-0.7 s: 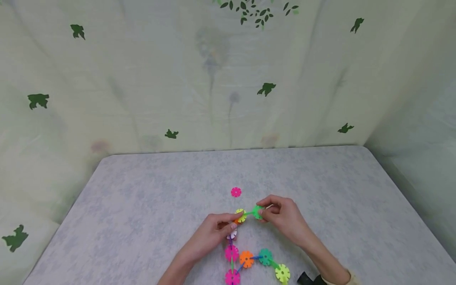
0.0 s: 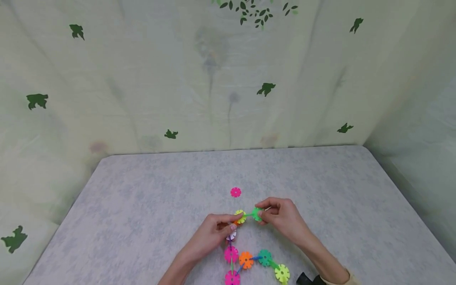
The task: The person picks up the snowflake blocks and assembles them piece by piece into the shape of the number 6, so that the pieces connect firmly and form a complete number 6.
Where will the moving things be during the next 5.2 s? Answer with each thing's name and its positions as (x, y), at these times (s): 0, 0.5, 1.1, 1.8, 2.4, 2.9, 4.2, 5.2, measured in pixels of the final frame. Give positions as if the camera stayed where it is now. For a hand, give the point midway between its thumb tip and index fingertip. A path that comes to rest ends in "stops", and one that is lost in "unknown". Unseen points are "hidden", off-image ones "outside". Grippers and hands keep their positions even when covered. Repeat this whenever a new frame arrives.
light green snowflake block: (257, 215) (258, 213) (257, 215) (248, 212) (248, 215) (249, 211) (247, 212) (248, 207)
pink snowflake block: (236, 192) (236, 192) (236, 192) (236, 192) (236, 193) (244, 193) (257, 211) (257, 205)
left hand: (234, 221) (234, 216) (235, 220) (226, 211) (229, 214) stops
right hand: (249, 210) (250, 208) (249, 211) (241, 198) (229, 193) (237, 193) (251, 213) (255, 243)

